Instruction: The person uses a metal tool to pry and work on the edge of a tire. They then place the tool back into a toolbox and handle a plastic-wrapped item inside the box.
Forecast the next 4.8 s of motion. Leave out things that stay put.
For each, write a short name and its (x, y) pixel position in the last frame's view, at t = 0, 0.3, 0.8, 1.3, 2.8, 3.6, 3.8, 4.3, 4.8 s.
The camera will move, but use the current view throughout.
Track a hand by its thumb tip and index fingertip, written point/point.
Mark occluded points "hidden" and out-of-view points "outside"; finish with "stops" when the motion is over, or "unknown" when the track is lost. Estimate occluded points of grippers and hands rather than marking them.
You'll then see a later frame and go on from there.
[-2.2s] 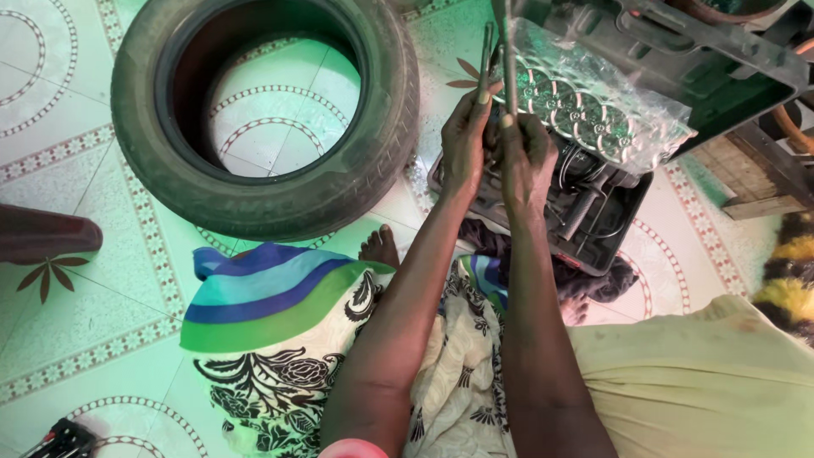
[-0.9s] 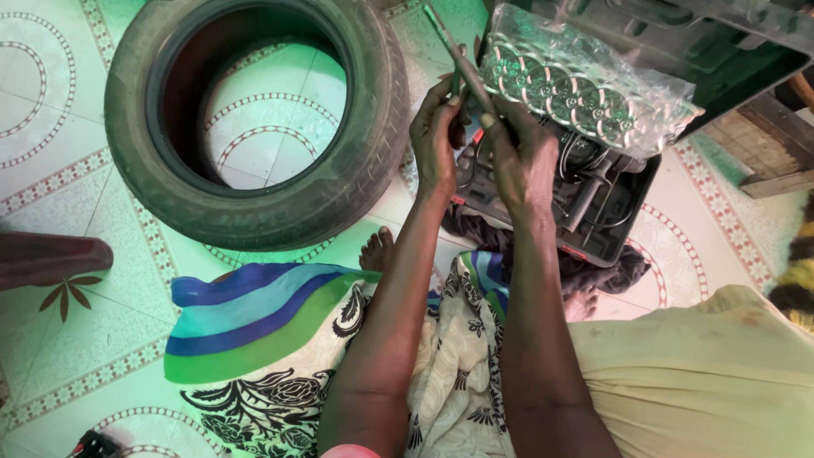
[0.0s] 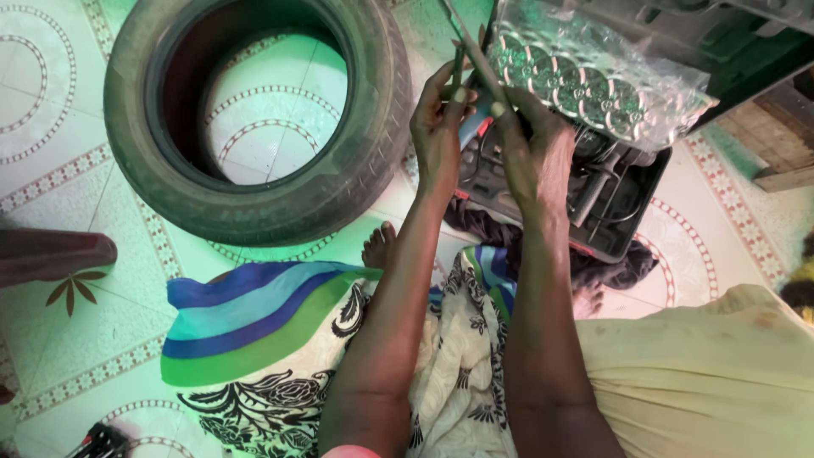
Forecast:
short dark metal bit: (458, 73) (458, 74) (460, 75) (462, 76) (472, 69) stops
long grey metal chisel: (476, 56) (480, 58) (467, 60) (483, 59) (484, 61) (490, 65) (480, 65) (493, 67) (482, 68)
left hand: (464, 91)/(458, 61) (459, 92)/(453, 61) (456, 83)/(469, 71) (449, 79)/(471, 84) (467, 81)/(474, 64) (475, 89)/(472, 75) (475, 87)/(472, 73) (475, 89)/(474, 81) (476, 92)/(474, 80)

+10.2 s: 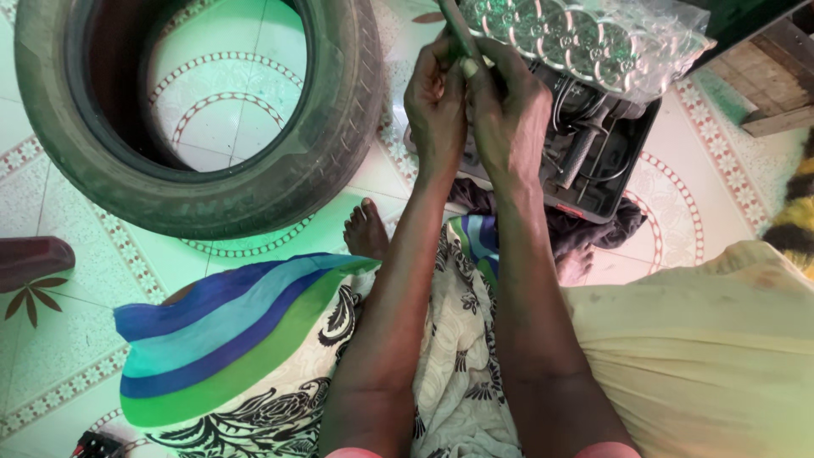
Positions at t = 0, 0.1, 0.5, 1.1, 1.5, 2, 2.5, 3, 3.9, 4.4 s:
long grey metal chisel: (459, 29) (470, 28) (465, 35) (467, 32) (471, 35) (468, 36) (488, 39) (478, 44) (476, 48) (474, 50)
left hand: (458, 64)/(459, 40) (462, 62)/(462, 44) (458, 64)/(460, 47) (465, 67)/(465, 47) (464, 67)/(467, 50) (467, 66)/(465, 41) (468, 64)/(469, 48) (466, 69)/(466, 50) stops
right hand: (474, 59)/(483, 33) (476, 59)/(483, 36) (478, 65)/(481, 44) (482, 63)/(490, 37) (481, 62)/(487, 38) (479, 64)/(487, 36) (492, 58)/(496, 41) (480, 67)/(484, 42) (487, 60)/(491, 43) (478, 65)/(485, 42)

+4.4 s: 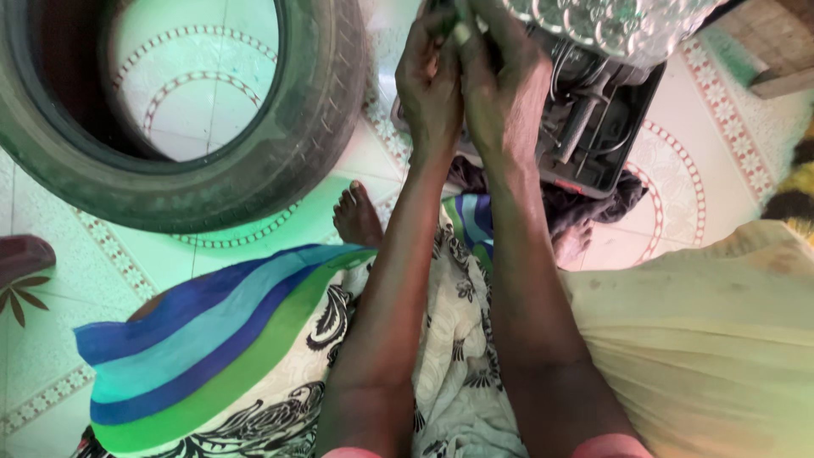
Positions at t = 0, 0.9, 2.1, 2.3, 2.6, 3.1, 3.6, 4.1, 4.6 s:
long grey metal chisel: (464, 11) (464, 18) (476, 36) (472, 39) hidden hidden hidden hidden hidden
left hand: (454, 36)/(457, 18) (451, 39)/(455, 23) (448, 25)/(454, 29) (449, 27)/(455, 33) (455, 26)/(458, 29) (470, 36)/(491, 35) (456, 35)/(474, 59) (463, 35)/(483, 43) (461, 36)/(481, 50)
right hand: (469, 29)/(476, 0) (467, 27)/(477, 18) (474, 49)/(477, 31) (473, 52)/(476, 32) (480, 41)/(484, 24) (496, 28)/(499, 28) (491, 37)/(492, 32) (504, 19)/(506, 29) (495, 27)/(499, 45)

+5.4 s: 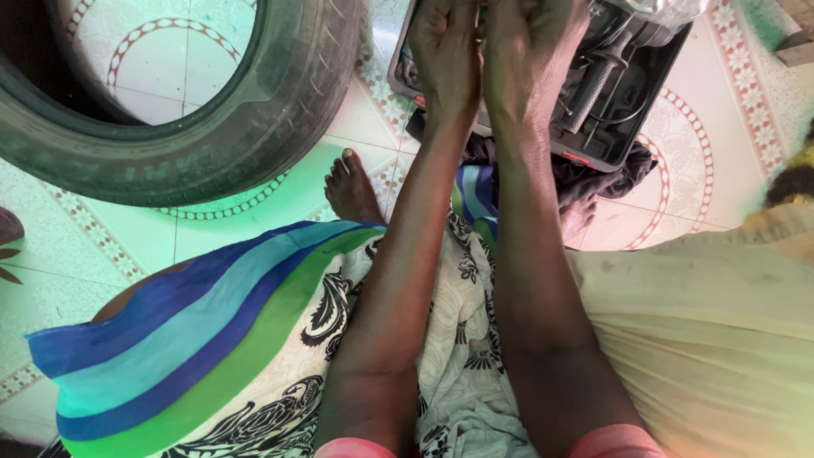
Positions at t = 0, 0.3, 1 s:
left hand: outside/(483, 14) outside/(478, 7) outside/(480, 31)
right hand: outside/(506, 17) outside/(504, 17) outside/(521, 26)

